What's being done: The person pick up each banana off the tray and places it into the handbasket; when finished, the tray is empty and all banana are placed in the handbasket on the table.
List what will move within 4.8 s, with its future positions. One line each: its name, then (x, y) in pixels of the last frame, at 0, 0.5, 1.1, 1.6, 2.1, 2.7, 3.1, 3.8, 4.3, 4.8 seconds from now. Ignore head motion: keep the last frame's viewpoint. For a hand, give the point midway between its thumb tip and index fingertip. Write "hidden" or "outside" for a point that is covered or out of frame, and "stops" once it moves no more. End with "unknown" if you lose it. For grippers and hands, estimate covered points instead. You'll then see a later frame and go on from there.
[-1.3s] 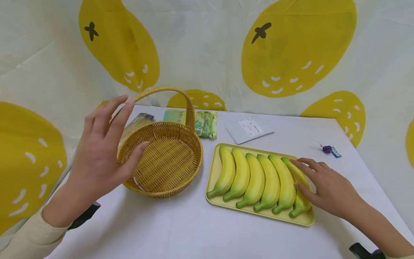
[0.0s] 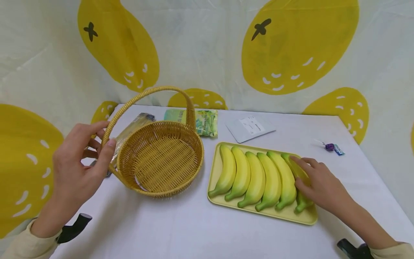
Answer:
yellow banana with green tips: (303, 179) (304, 174) (307, 172) (303, 162) (286, 153) (262, 151) (245, 150) (207, 149) (190, 145) (182, 142)
right hand: (299, 169) (301, 166) (303, 165) (299, 154) (279, 145) (254, 142) (236, 141) (200, 144) (183, 139) (173, 139)

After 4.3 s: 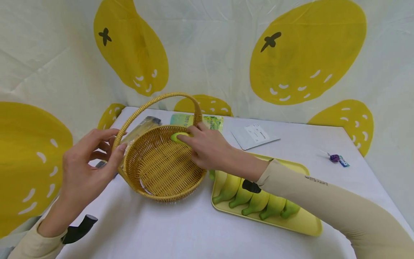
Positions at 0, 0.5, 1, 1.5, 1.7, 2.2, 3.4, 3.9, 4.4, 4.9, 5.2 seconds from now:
yellow banana with green tips: (197, 150) (189, 146) (183, 145) (185, 147) stops
yellow banana with green tips: (292, 193) (292, 193) (292, 193) (292, 193) (292, 193) (292, 193) (292, 193) (292, 193) (292, 193) (292, 193) (299, 182)
right hand: (190, 143) (179, 143) (174, 142) (175, 145) (175, 144) (174, 147) (224, 148) (257, 155) (278, 163) (285, 173) (288, 175)

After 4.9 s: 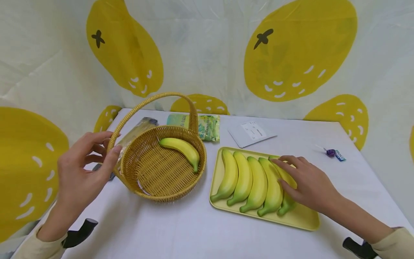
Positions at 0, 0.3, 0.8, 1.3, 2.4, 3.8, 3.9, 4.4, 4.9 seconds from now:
yellow banana with green tips: (290, 183) (292, 183) (293, 184) (291, 182) (295, 177) (275, 159) (273, 158) (264, 153) (252, 149)
right hand: (280, 172) (283, 173) (285, 176) (286, 175) (291, 170) (269, 154) (267, 153) (258, 147) (245, 142)

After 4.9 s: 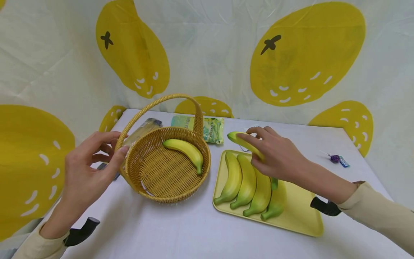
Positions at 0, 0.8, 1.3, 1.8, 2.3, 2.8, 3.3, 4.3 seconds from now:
yellow banana with green tips: (260, 153) (241, 147) (225, 146) (211, 146) (196, 148) (183, 152) (174, 153) (174, 157)
right hand: (250, 145) (230, 141) (216, 140) (199, 141) (186, 143) (172, 150) (162, 152) (164, 152)

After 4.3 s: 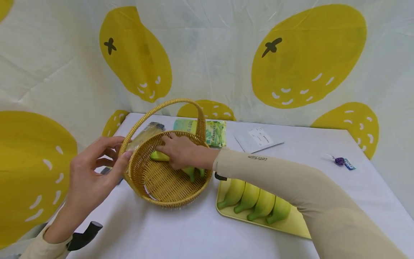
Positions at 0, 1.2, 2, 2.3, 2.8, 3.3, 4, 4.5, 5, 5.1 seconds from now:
yellow banana with green tips: (283, 200) (283, 200) (283, 200) (283, 200) (283, 200) (285, 190) (288, 193) (293, 190) stops
right hand: (166, 154) (204, 154) (262, 168) (278, 172) (280, 179) (278, 181) (282, 182) (287, 179) stops

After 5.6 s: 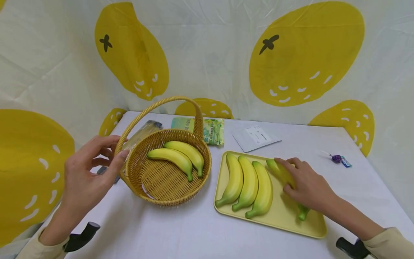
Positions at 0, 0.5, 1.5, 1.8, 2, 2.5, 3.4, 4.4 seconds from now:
yellow banana with green tips: (291, 182) (288, 176) (268, 170) (258, 167) (252, 166) (240, 163) (212, 159) (179, 160)
right hand: (285, 173) (280, 166) (260, 160) (251, 157) (244, 156) (229, 154) (199, 153) (168, 156)

